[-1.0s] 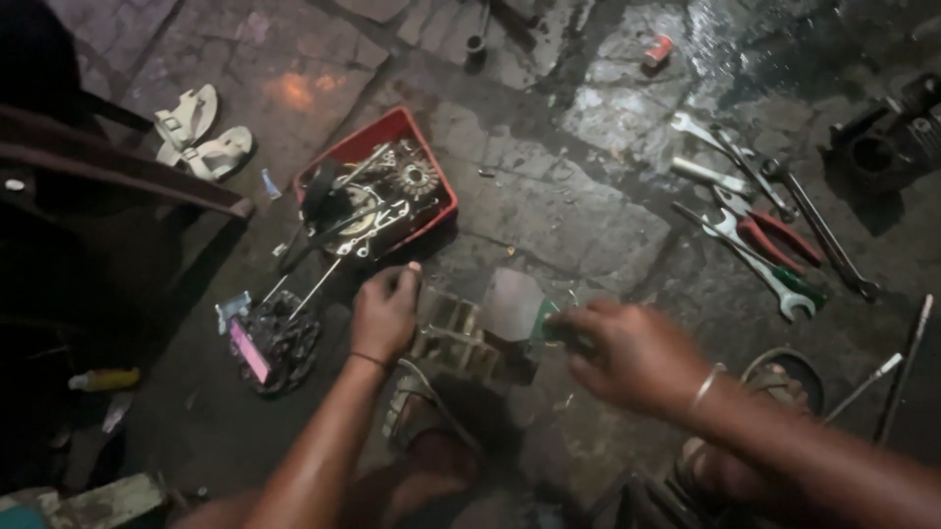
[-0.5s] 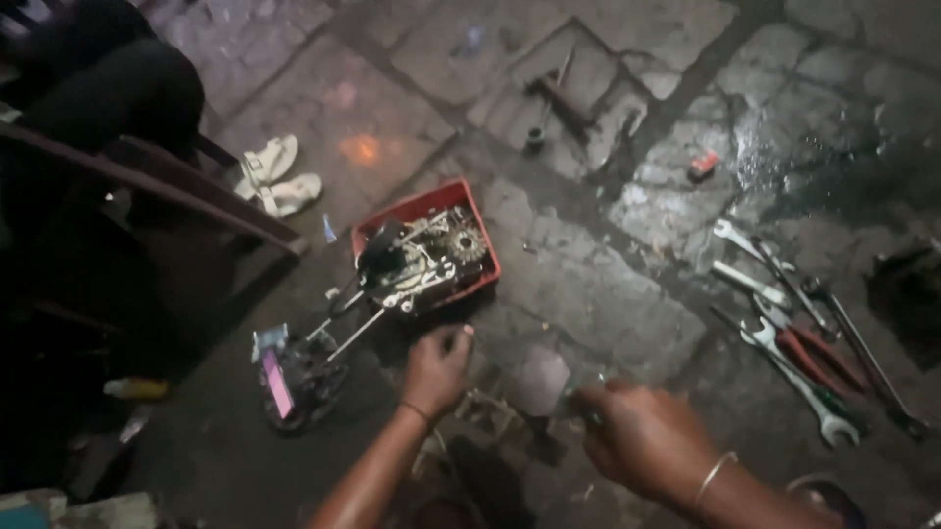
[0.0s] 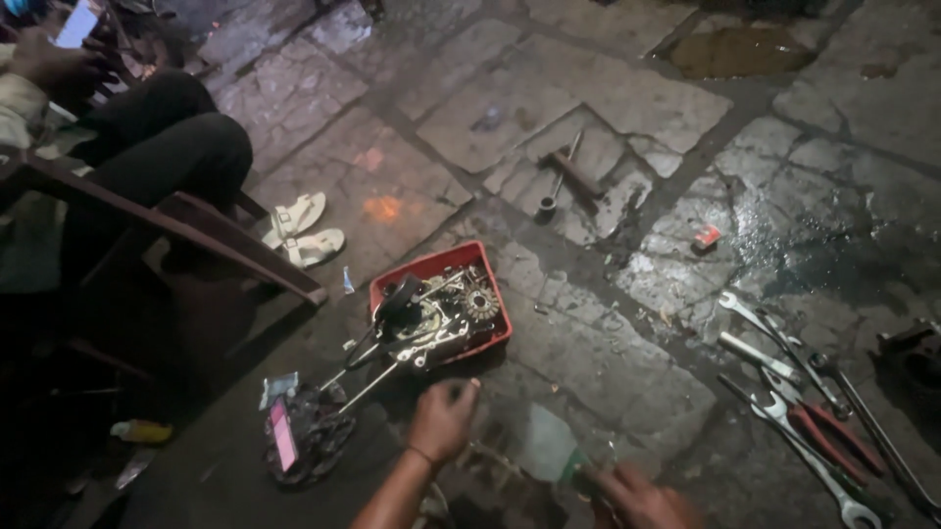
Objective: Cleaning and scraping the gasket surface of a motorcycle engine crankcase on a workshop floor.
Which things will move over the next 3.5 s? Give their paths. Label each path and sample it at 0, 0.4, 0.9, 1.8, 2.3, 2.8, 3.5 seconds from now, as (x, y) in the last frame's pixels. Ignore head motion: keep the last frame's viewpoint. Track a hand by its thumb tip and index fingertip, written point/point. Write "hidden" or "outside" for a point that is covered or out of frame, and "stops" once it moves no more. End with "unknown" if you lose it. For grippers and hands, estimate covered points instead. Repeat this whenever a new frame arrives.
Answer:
green-handled metal scraper: (568, 457) (576, 460) (585, 468) (580, 457) (575, 459) (577, 449) (579, 437)
metal engine crankcase: (496, 466) (503, 470) (513, 461) (515, 458) (510, 455) (534, 452) (528, 454)
left hand: (474, 382)/(469, 388) (482, 386)/(477, 391) (502, 381)/(491, 383) (483, 376)/(479, 384) (484, 388)/(479, 393) (517, 375)/(500, 383) (511, 378)/(497, 387)
right hand: (607, 509)/(583, 472) (610, 493)/(590, 444) (615, 522)/(602, 464) (615, 502)/(597, 439) (604, 501)/(588, 445) (607, 462)/(613, 463) (608, 471)/(602, 451)

